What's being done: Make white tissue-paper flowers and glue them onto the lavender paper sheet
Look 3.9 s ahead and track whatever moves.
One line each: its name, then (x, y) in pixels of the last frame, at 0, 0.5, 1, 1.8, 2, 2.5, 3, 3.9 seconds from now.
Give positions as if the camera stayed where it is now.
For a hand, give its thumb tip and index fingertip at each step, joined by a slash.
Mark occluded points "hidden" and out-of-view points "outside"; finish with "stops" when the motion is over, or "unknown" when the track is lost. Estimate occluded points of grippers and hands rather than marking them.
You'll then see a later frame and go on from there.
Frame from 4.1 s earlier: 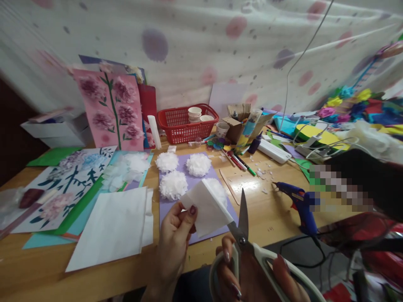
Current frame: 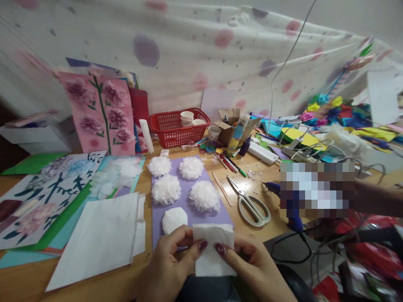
folded white tissue paper: (213, 248) (215, 255) (210, 250) (204, 239) (202, 240) (199, 242) (197, 246) (204, 258)
left hand: (207, 240)/(206, 246) (204, 245)/(203, 245) (191, 225)/(197, 224) (192, 227)/(197, 214) (189, 227)/(195, 213) (194, 227)/(194, 215) (189, 225)/(192, 215) (202, 244)/(195, 217)
right hand: (216, 246)/(206, 253) (224, 243)/(212, 237) (224, 248)/(217, 245) (220, 250)/(209, 256) (217, 254)/(203, 269) (210, 273)/(188, 283) (214, 262)/(201, 260) (211, 260)/(202, 267)

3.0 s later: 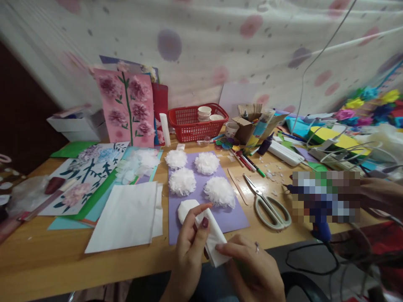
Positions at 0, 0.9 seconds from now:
folded white tissue paper: (213, 237) (221, 250)
left hand: (207, 216)/(207, 208) (220, 235)/(211, 210)

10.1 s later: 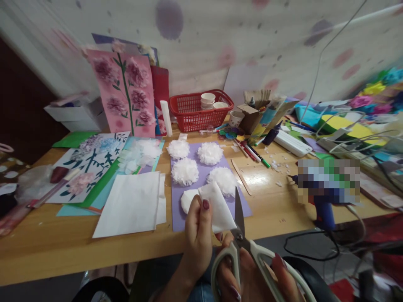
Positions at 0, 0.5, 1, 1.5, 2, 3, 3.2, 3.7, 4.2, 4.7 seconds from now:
white-handled scissors: (242, 245) (247, 237) (250, 231) (275, 193) (284, 199) stops
folded white tissue paper: (217, 208) (224, 216) (215, 209) (210, 209) (227, 222) (223, 221) (227, 212) (223, 212) (221, 207) (225, 223)
left hand: (208, 198)/(210, 217) (213, 205)/(211, 226) (203, 203)/(206, 211) (198, 202)/(204, 204) (219, 215)/(221, 231) (213, 209)/(215, 204) (219, 214)/(213, 203) (217, 212)/(212, 203) (217, 211)/(208, 200) (220, 221)/(206, 210)

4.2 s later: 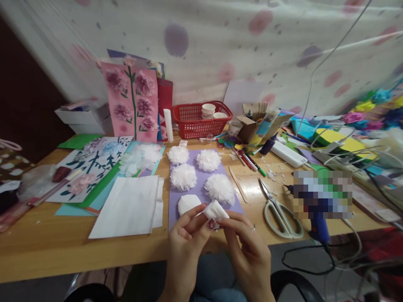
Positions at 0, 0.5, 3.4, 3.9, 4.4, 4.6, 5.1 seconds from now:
white-handled scissors: (276, 207) (276, 207) hidden hidden hidden (224, 256) (229, 243)
folded white tissue paper: (216, 211) (219, 227) (210, 224) (210, 226) (211, 227) (209, 226) (206, 220)
left hand: (212, 215)/(204, 205) (214, 225)/(202, 214) (203, 217)/(191, 206) (205, 221)/(190, 210) (205, 222)/(190, 211) (202, 220)/(188, 209) (198, 215)/(189, 204)
right hand: (225, 227)/(216, 224) (230, 238)/(235, 214) unknown

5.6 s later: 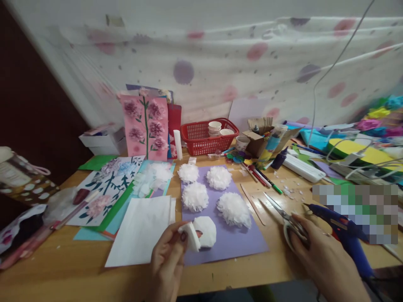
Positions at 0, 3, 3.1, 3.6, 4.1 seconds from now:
white tissue sheet: (142, 229) (132, 214) (132, 216) (189, 253) (226, 256)
left hand: (186, 232)/(186, 223) (96, 236)/(93, 235) (97, 245)/(92, 244) (144, 250)/(143, 252) (193, 243)/(191, 240)
right hand: (289, 225)/(287, 215) (264, 256)/(249, 229) (247, 254)/(244, 217) (213, 248)/(201, 245) (251, 254)/(246, 257)

